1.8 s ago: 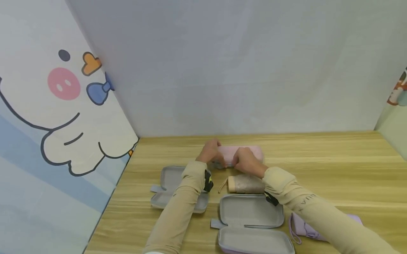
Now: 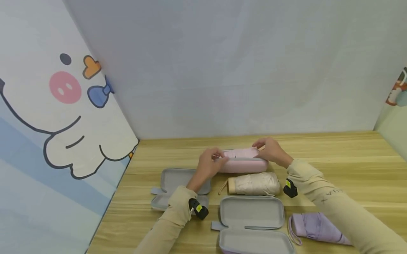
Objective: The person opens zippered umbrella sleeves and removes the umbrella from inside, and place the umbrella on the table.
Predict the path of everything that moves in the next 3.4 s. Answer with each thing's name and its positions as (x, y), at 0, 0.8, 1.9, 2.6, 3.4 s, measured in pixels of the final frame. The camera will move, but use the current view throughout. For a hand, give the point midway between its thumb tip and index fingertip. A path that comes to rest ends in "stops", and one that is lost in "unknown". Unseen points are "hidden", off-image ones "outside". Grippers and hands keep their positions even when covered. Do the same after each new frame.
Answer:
folded pink umbrella: (241, 154) (237, 155) (236, 151) (248, 141) (294, 158)
left hand: (223, 157) (221, 161) (219, 161) stops
right hand: (249, 150) (244, 152) (243, 148) (258, 140) (303, 157)

